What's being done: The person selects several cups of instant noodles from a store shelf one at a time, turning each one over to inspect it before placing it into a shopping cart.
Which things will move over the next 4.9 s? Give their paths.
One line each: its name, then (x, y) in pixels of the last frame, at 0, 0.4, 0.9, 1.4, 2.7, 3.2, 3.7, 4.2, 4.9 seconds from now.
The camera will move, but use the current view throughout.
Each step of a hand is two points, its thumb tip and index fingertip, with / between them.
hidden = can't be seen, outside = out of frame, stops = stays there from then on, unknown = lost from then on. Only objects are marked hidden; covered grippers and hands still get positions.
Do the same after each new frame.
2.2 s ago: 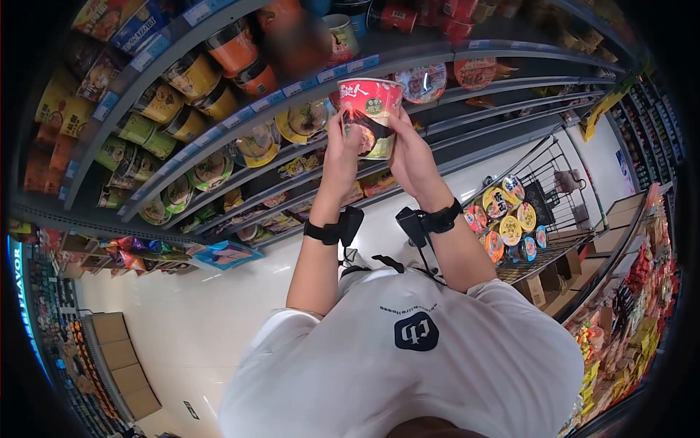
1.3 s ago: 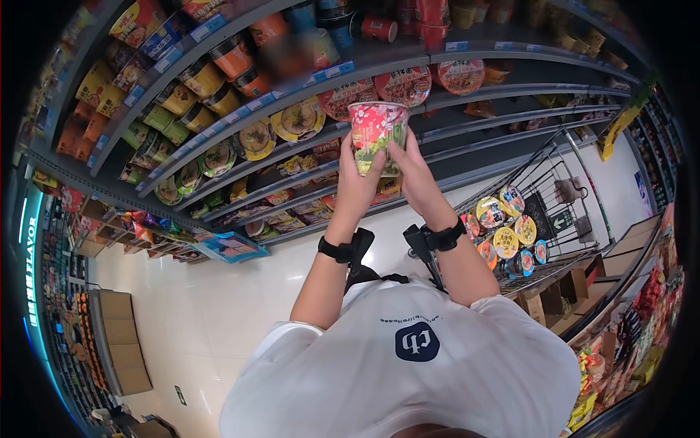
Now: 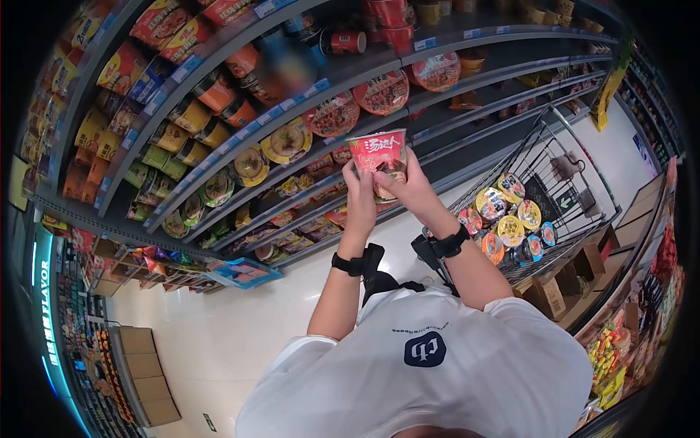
red and green noodle cup: (380, 162) (401, 149) (436, 140) (462, 186) (524, 192) (523, 174) stops
left hand: (365, 168)/(354, 154) (386, 153)/(380, 143) (425, 140)/(428, 136) (461, 182)/(460, 180) (519, 202)/(522, 181) (517, 183)/(514, 164) (504, 184)/(505, 173) (386, 212)/(387, 209) (313, 304)/(314, 305)
right hand: (381, 172)/(389, 146) (406, 152)/(417, 137) (432, 147)/(461, 134) (440, 197)/(485, 194) (517, 202)/(535, 200) (515, 182)/(529, 182) (506, 199)/(517, 202) (465, 242)/(465, 245) (416, 236)/(421, 234)

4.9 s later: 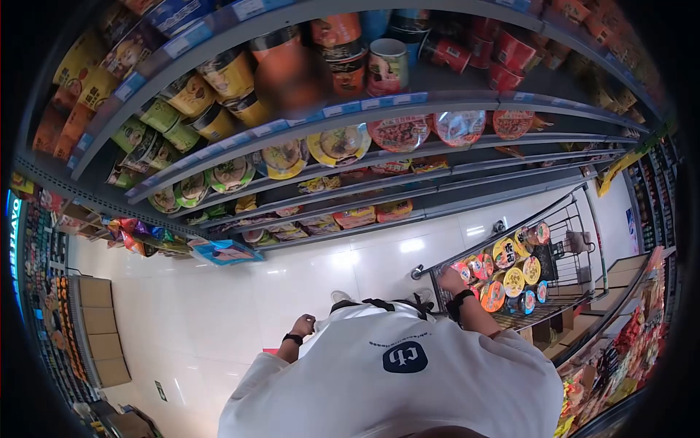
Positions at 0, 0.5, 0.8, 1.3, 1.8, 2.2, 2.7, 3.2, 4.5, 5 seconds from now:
orange and black noodle cup: (337, 35) (337, 35) (337, 35) (343, 31) (344, 35) (352, 41) (356, 60) (352, 153) (321, 162) (319, 192)
left hand: (315, 318)/(314, 318) (273, 254)/(274, 251) (293, 158)/(295, 143) (343, 52)/(321, 28) (346, 57)/(318, 31) (361, 86)/(324, 48) (356, 96)/(320, 54) (349, 183)/(327, 130) (295, 174)/(289, 156) (283, 205)/(294, 188)
right hand: (439, 273)/(442, 270) (397, 205)/(396, 197) (380, 121)/(376, 106) (335, 37)/(351, 12) (336, 45)/(364, 14) (344, 55)/(377, 26) (343, 86)/(376, 36) (384, 124)/(371, 121) (322, 168)/(326, 146) (309, 206)/(322, 176)

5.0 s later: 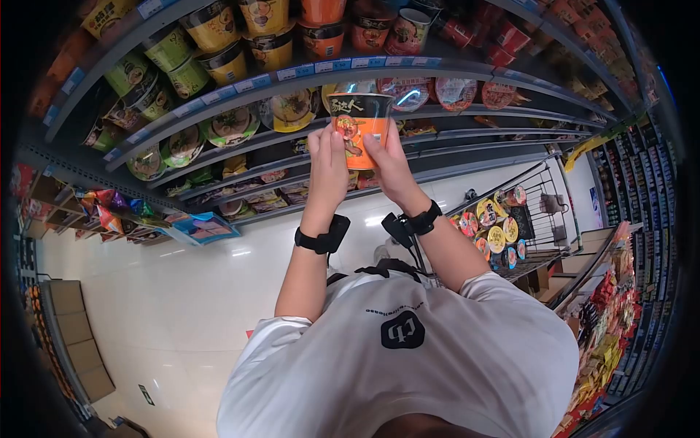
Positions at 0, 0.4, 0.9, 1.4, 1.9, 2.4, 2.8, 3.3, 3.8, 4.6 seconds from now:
orange and black noodle cup: (360, 129) (407, 141) (459, 163) (474, 179) (482, 191) (479, 190) (472, 189) (476, 190) (490, 199) (489, 195)
left hand: (337, 134)/(337, 123) (396, 143)/(379, 130) (455, 167)/(431, 148) (468, 184)/(447, 167) (491, 200)/(462, 175) (478, 198)/(453, 174) (469, 194)/(443, 174) (482, 199)/(451, 173) (494, 226)/(483, 180) (486, 219)/(478, 177)
right hand: (370, 134)/(369, 112) (437, 141)/(421, 120) (482, 161)/(464, 141) (498, 181)/(479, 156) (502, 190)/(487, 161) (505, 199)/(495, 161) (499, 195)/(490, 162) (497, 205)/(488, 162) (479, 225)/(508, 176) (480, 219)/(507, 171)

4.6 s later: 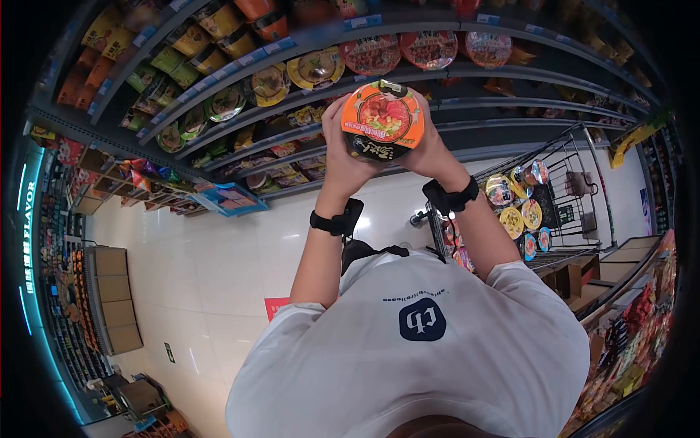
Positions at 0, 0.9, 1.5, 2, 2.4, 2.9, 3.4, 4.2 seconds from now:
orange and black noodle cup: (382, 122) (381, 96) (381, 96) (405, 109) (407, 110) (410, 113) (404, 115) (441, 127)
left hand: (394, 155)/(352, 101) (376, 131)/(370, 66) (382, 93)/(385, 77) (389, 82)/(397, 103) (393, 84)/(398, 109) (389, 84)/(413, 88) (389, 74)/(417, 91) (438, 86)/(458, 108)
right hand: (381, 152)/(396, 89) (365, 126)/(400, 76) (375, 118)/(422, 89) (432, 102)/(412, 111) (433, 107)/(415, 113) (443, 119)/(421, 115) (431, 120)/(408, 124) (466, 134)/(445, 137)

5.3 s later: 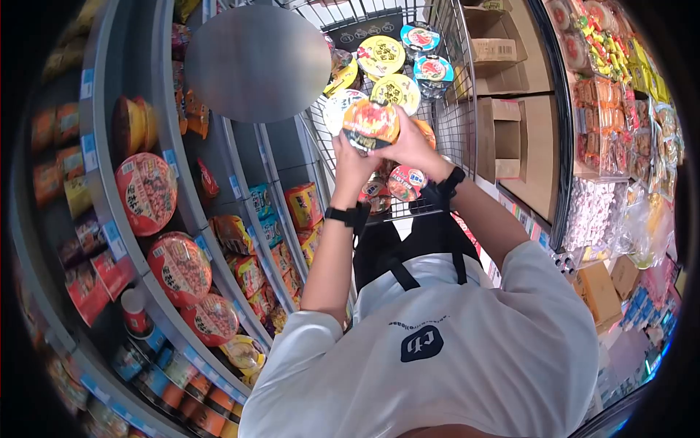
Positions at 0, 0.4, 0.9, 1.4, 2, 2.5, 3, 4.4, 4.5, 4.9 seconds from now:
orange and black noodle cup: (370, 125) (360, 58) (364, 38) (375, 38) stops
left hand: (376, 150)/(353, 124) (359, 85)/(346, 66) (367, 80)/(363, 69) (317, 212)/(320, 207) (389, 322)/(391, 318) (422, 348)/(428, 346) (420, 341)/(426, 339) (332, 370)/(330, 365) (321, 378)/(318, 373) (278, 425)/(270, 423)
right hand: (370, 155)/(390, 104) (357, 84)/(380, 41) (363, 60)/(383, 27) (421, 143)/(422, 128) (433, 211)/(430, 206) (432, 194)/(430, 183) (427, 219)/(426, 211) (311, 343)/(310, 339) (308, 352)/(306, 347) (268, 421)/(262, 416)

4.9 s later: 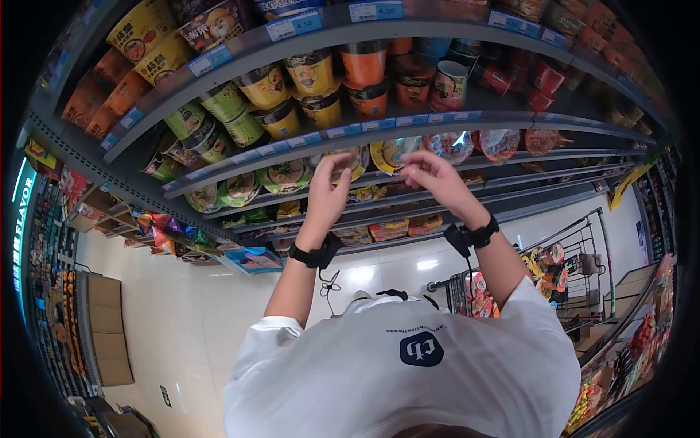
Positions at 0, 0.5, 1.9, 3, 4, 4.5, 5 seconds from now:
orange and black noodle cup: (364, 64) (364, 59) (407, 158) (409, 164) (402, 164) (403, 168) (401, 170)
left hand: (348, 170)/(347, 157) (368, 75)/(344, 62) (424, 189)/(378, 152) (424, 198)/(382, 158) (397, 171)/(385, 155) (391, 172)/(385, 161) (387, 174)/(383, 164)
right hand: (411, 169)/(403, 160) (364, 67)/(382, 51) (419, 199)/(421, 147) (413, 191)/(419, 145) (419, 166)/(420, 142) (413, 172)/(409, 153) (418, 176)/(414, 149)

